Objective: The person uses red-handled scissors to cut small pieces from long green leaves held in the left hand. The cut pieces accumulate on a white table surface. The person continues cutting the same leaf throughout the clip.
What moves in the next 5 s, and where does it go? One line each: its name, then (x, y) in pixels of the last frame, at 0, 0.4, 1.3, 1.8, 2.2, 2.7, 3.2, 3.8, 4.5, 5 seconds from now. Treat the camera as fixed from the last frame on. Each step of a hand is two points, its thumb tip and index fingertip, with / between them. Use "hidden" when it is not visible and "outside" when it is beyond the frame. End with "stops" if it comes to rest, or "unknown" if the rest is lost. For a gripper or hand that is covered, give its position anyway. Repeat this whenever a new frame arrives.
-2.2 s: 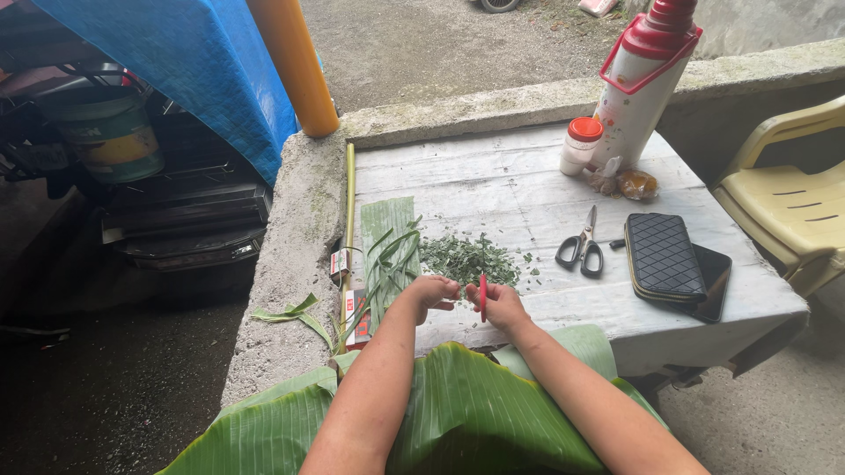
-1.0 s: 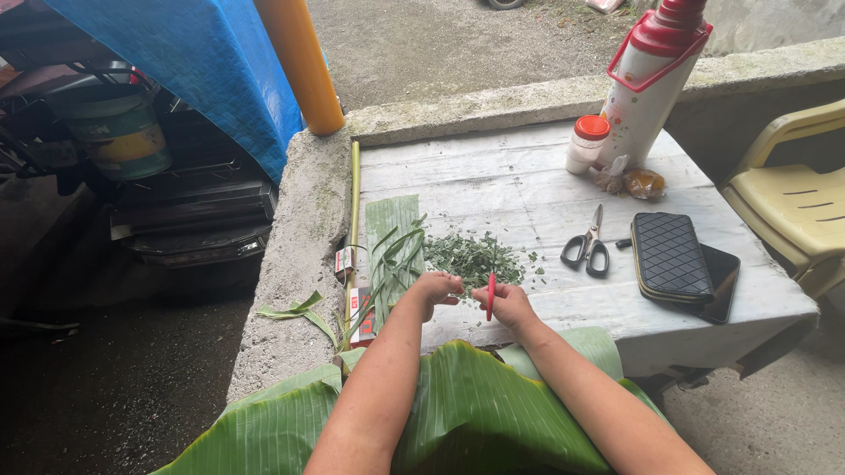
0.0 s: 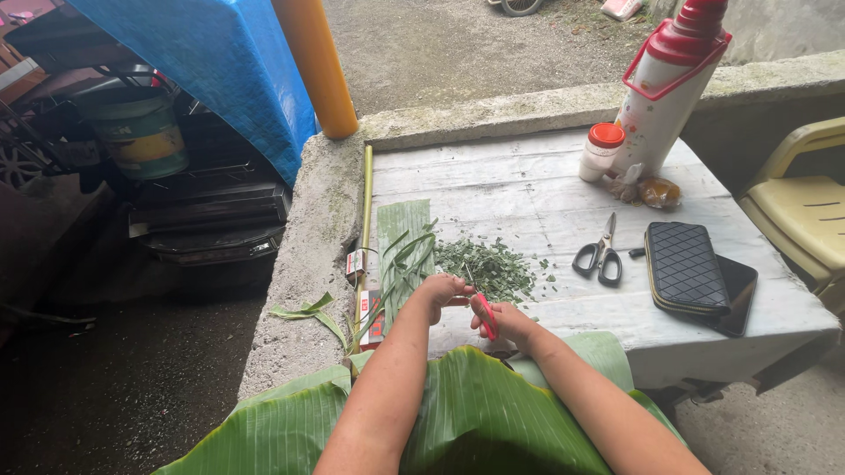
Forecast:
red-handled scissors: (482, 307) (485, 308) (482, 307) (485, 307) (494, 302) (507, 290) (507, 291) (482, 313) stops
left hand: (463, 280)/(465, 283) (462, 280)/(466, 282) (466, 280)/(468, 285) (466, 281)/(470, 286) (467, 288)/(470, 290) (477, 298)/(476, 301) (476, 295)/(475, 296) (460, 278)/(460, 280) (464, 280)/(467, 285) (467, 281)/(470, 287)
right hand: (475, 300)/(477, 327) (479, 299)/(480, 327) (476, 301)/(481, 329) (478, 301)/(481, 328) (479, 300)/(484, 316) (488, 297)/(490, 298) (488, 297)/(491, 298) (470, 309)/(479, 332) stops

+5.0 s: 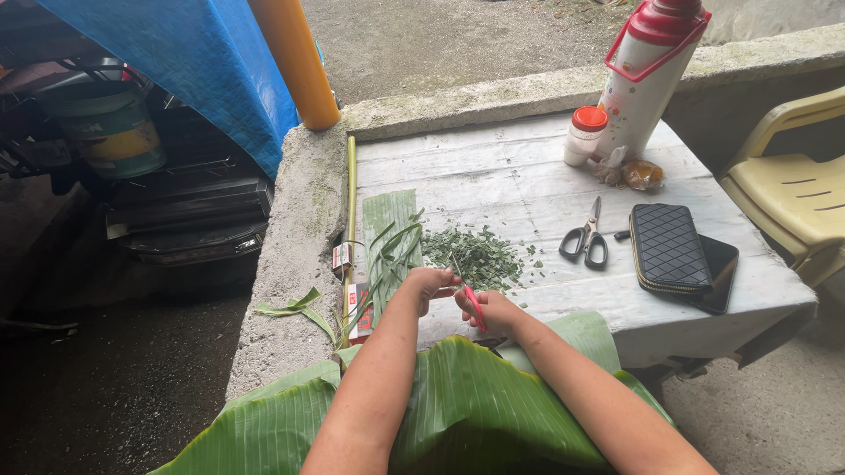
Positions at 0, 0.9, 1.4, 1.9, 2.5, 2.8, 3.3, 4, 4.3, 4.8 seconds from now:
red-handled scissors: (471, 300) (483, 293) (481, 294) (481, 291) (491, 278) (491, 275) (486, 278) (477, 286) (466, 296) (473, 291)
long green leaf strip: (368, 292) (368, 292) (358, 315) (359, 299) (420, 252) (416, 254) (404, 255) (391, 258) stops
left hand: (452, 270)/(455, 276) (447, 256)/(449, 271) (388, 279)/(380, 273) (382, 263)/(377, 262) (419, 252)/(420, 257) (417, 253)/(417, 257) (453, 265)/(448, 271) (445, 257)/(441, 259) (443, 257)/(439, 259) (454, 263)/(454, 265)
right hand: (459, 294)/(468, 319) (470, 286)/(476, 310) (469, 288)/(476, 312) (467, 289)/(475, 311) (473, 280)/(476, 280) (475, 277)/(474, 277) (469, 284)/(469, 285) (464, 283)/(466, 302) (459, 290)/(459, 317) (468, 282)/(465, 311)

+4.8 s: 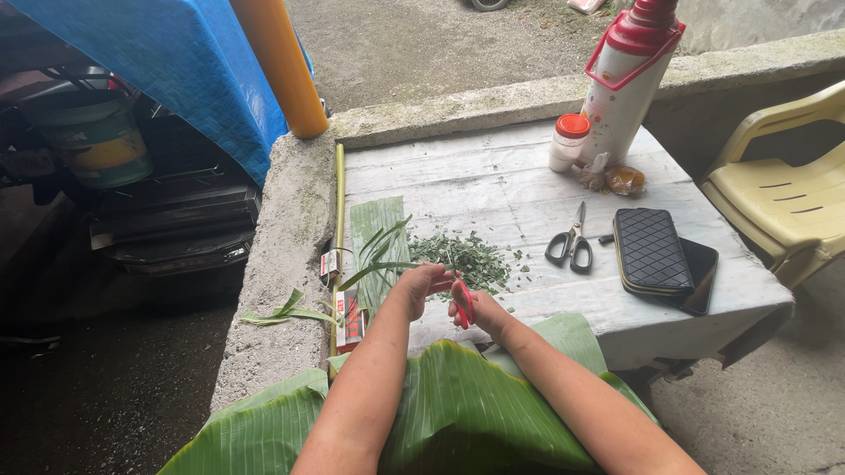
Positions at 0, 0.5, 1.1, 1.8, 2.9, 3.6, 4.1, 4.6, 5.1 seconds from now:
red-handled scissors: (462, 296) (460, 297) (465, 292) (480, 281) (461, 301) (461, 299) (460, 298) (477, 284) (461, 297)
left hand: (443, 267)/(443, 270) (438, 265)/(436, 267) (447, 271)/(443, 273) (452, 282)/(449, 284) (434, 269)/(433, 273) (436, 269)/(435, 273) (443, 271)/(440, 274) (456, 282)/(452, 286) (435, 264)/(430, 267)
right hand: (458, 286)/(455, 316) (452, 292)/(456, 319) (455, 287)/(455, 307) (462, 288)/(465, 288) (449, 296)/(458, 321) (451, 294)/(457, 321) (450, 295)/(458, 321) (460, 287)/(462, 290) (453, 290)/(457, 317)

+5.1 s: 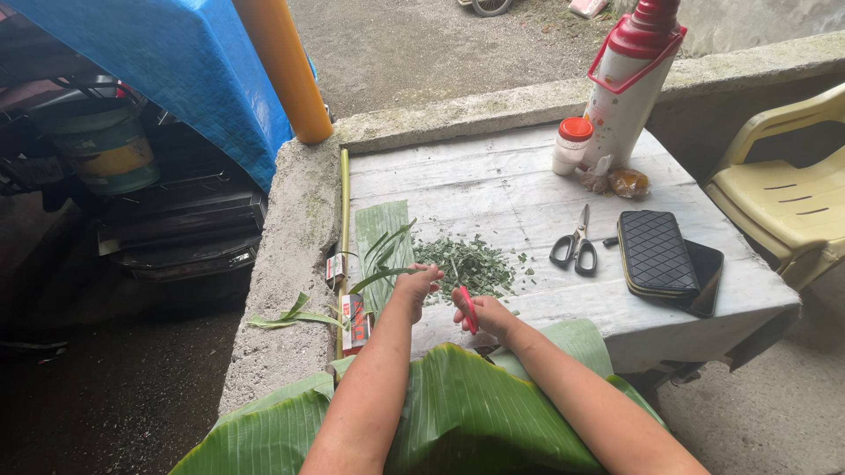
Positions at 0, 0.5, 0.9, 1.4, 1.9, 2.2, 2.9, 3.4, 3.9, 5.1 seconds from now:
red-handled scissors: (465, 301) (466, 302) (463, 304) (477, 291) (482, 286) (467, 302) stops
long green leaf strip: (383, 273) (386, 274) (386, 275) (391, 277) (393, 273) (378, 274) (380, 284) (378, 286) (379, 287) (373, 292)
left hand: (438, 267)/(434, 270) (446, 272)/(441, 276) (447, 272)/(444, 276) (458, 280)/(457, 287) (454, 282)/(453, 286) (440, 267)/(438, 272) (443, 268)/(442, 271) (442, 267)/(443, 273) (452, 272)/(449, 277) (438, 268)/(433, 273)
right hand: (456, 294)/(460, 320) (456, 298)/(462, 323) (456, 297)/(461, 325) (463, 291)/(464, 301) (465, 294)/(467, 295) (455, 299)/(458, 318) stops

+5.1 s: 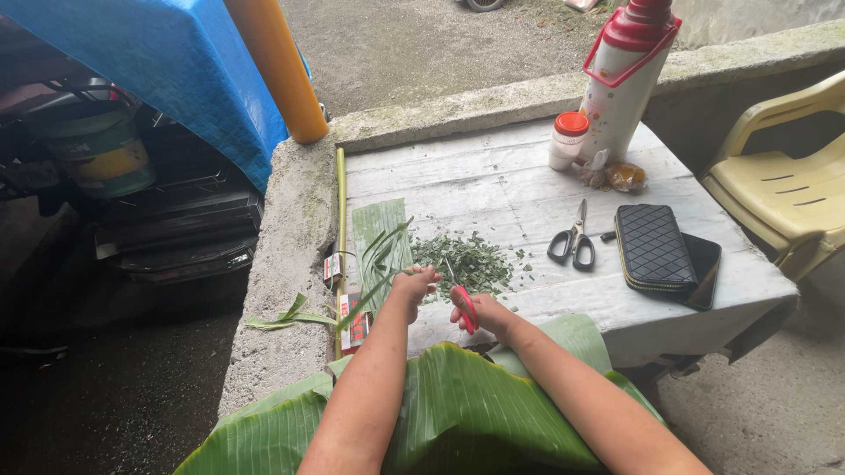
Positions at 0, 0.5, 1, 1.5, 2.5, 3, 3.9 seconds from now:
long green leaf strip: (370, 293) (373, 291) (376, 294) (374, 292) (374, 278) (385, 283) (385, 282)
left hand: (434, 267)/(430, 272) (440, 274)/(434, 278) (442, 274)/(436, 278) (444, 277)/(440, 279) (431, 269)/(427, 269) (446, 273)/(447, 276) (445, 275)/(445, 278)

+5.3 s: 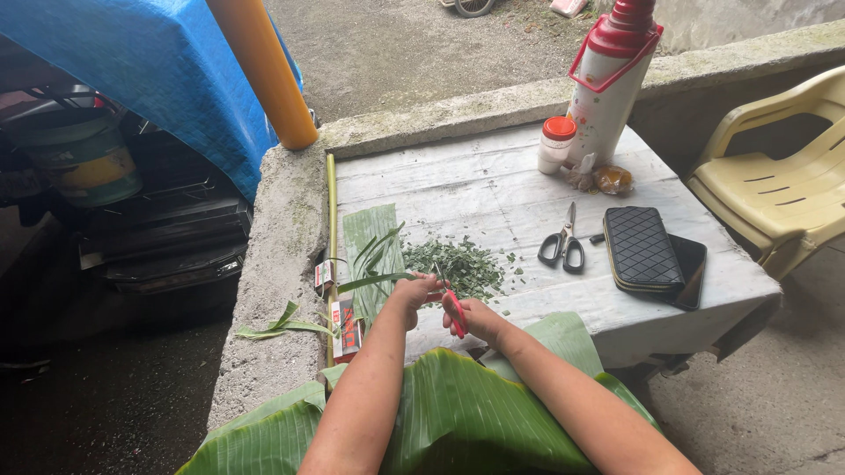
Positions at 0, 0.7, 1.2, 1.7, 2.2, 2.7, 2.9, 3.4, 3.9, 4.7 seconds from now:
red-handled scissors: (453, 305) (451, 306) (468, 290) (473, 287) (452, 309) (457, 305) (456, 303) (459, 301) (473, 287) (452, 310)
long green leaf strip: (376, 278) (373, 279) (390, 275) (393, 278) (370, 277) (377, 274) (375, 276) (385, 276) (395, 277) (376, 274)
left hand: (436, 276)/(432, 279) (438, 276)/(434, 280) (450, 285)/(448, 294) (450, 289)/(447, 296) (428, 269)/(427, 271) (436, 273)/(435, 276) (432, 273)/(431, 276) (447, 276)/(447, 282) (455, 289)/(455, 297) (425, 271)/(421, 275)
right hand: (447, 299)/(450, 326) (445, 302)/(454, 327) (451, 296)/(456, 299) (456, 295)/(458, 295) (445, 304)/(448, 330) (447, 300)/(454, 325) (448, 299)/(454, 324) (448, 299)/(454, 319) (457, 295)/(457, 292) (444, 302)/(448, 331)

